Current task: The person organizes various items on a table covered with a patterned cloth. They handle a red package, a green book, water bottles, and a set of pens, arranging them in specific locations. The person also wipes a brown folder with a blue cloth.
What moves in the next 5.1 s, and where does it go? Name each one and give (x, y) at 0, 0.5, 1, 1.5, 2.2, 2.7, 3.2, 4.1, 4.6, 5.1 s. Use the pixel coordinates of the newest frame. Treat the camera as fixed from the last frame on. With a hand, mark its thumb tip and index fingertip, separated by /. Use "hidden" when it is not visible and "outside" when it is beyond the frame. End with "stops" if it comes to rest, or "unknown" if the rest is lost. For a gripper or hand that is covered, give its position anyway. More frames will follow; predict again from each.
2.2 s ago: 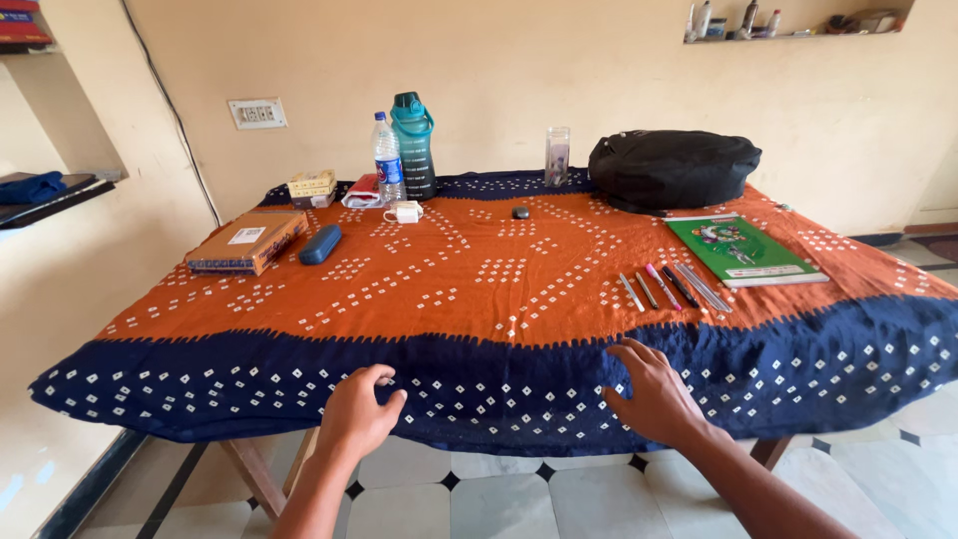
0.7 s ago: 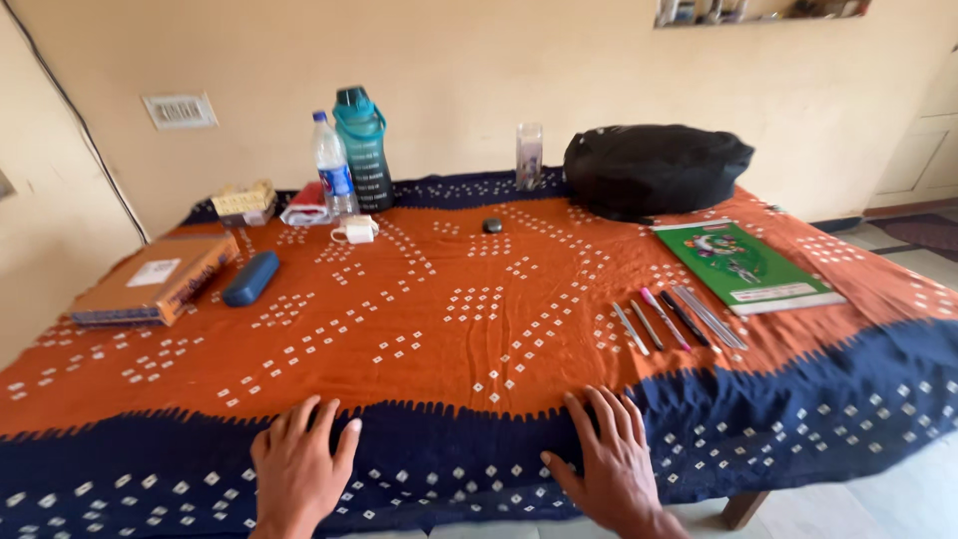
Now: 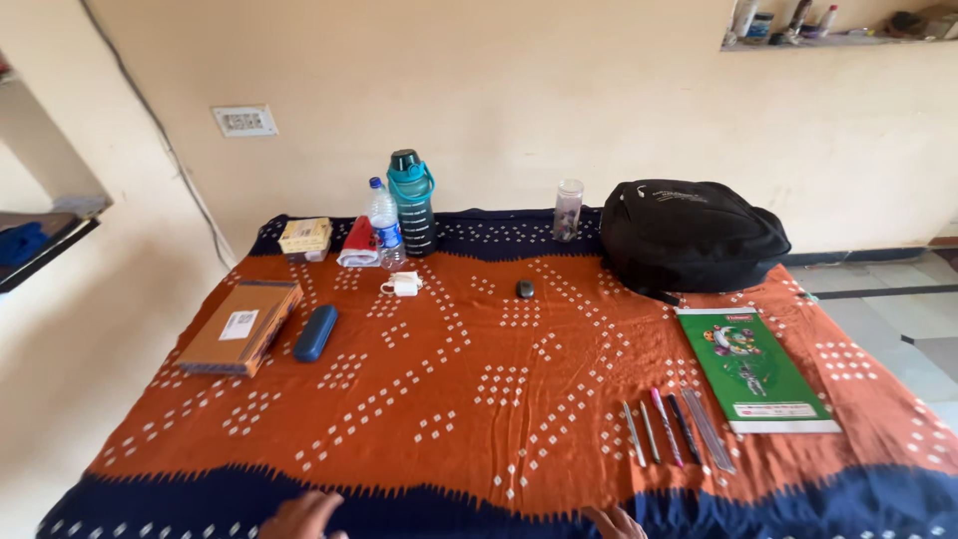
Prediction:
left hand: (344, 516)/(339, 484) (263, 468)/(248, 449) (78, 397)/(92, 382) outside outside outside outside outside outside outside
right hand: (574, 511)/(582, 481) (584, 454)/(592, 444) (419, 323)/(416, 328) (249, 280)/(252, 290) (121, 259)/(127, 268) (24, 279)/(34, 289) (38, 265)/(43, 276) (31, 250)/(37, 257) outside/(6, 228) (43, 194)/(50, 200)

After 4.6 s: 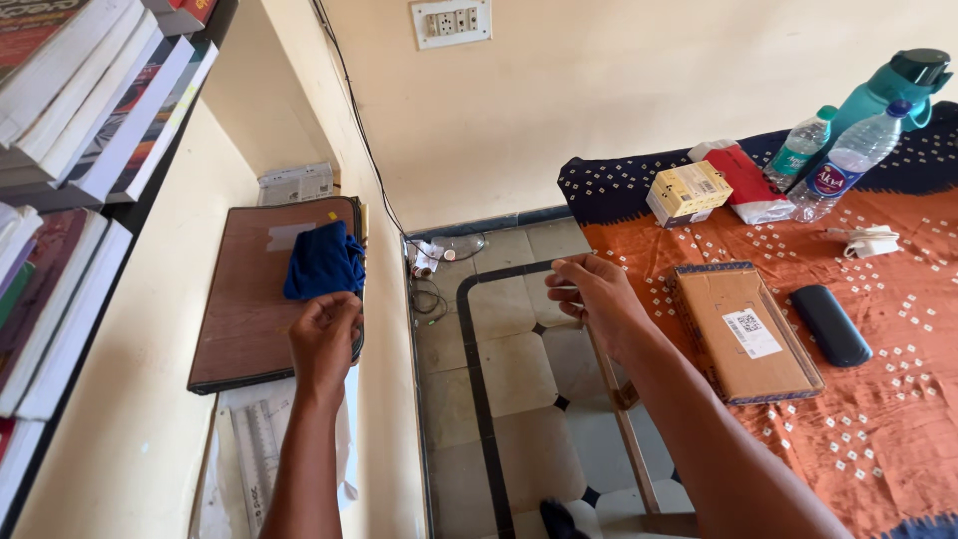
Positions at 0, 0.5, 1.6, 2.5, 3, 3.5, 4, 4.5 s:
blue cloth: (325, 262) (325, 262) (313, 236) (328, 265) (384, 255) (414, 251) (432, 192) (356, 217)
brown zippered folder: (278, 292) (278, 292) (278, 292) (278, 292) (287, 274) (284, 275) (293, 263) (365, 205)
left hand: (358, 301)/(358, 299) (334, 224)/(334, 223) (321, 245)/(311, 256) (325, 256)/(325, 254) (239, 320)/(211, 360) (235, 312)/(241, 323) (236, 307)/(238, 302) (310, 242)/(320, 236)
right hand: (560, 264)/(556, 271) (523, 194)/(521, 203) (376, 229)/(380, 238) (330, 254)/(341, 268) (381, 254)/(393, 248) (414, 249)/(424, 249) (429, 198)/(443, 187) (389, 243)/(372, 206)

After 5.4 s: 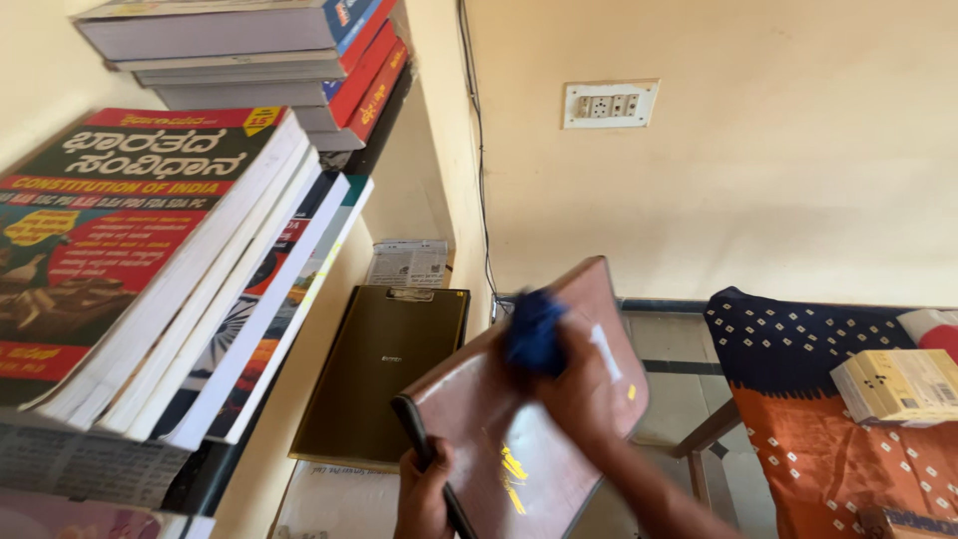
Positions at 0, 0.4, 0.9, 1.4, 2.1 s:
blue cloth: (536, 334) (450, 451) (566, 485) (609, 333) (521, 372)
brown zippered folder: (527, 407) (511, 386) (478, 383) (510, 398) (511, 391)
left hand: (443, 449)/(442, 447) (404, 442)/(427, 417) (374, 431)/(401, 404) (406, 432)/(426, 413) (398, 424)/(425, 397)
right hand: (534, 367)/(552, 327) (472, 480)/(448, 433) (592, 489)/(563, 469) (601, 332)/(618, 303) (540, 395)/(534, 351)

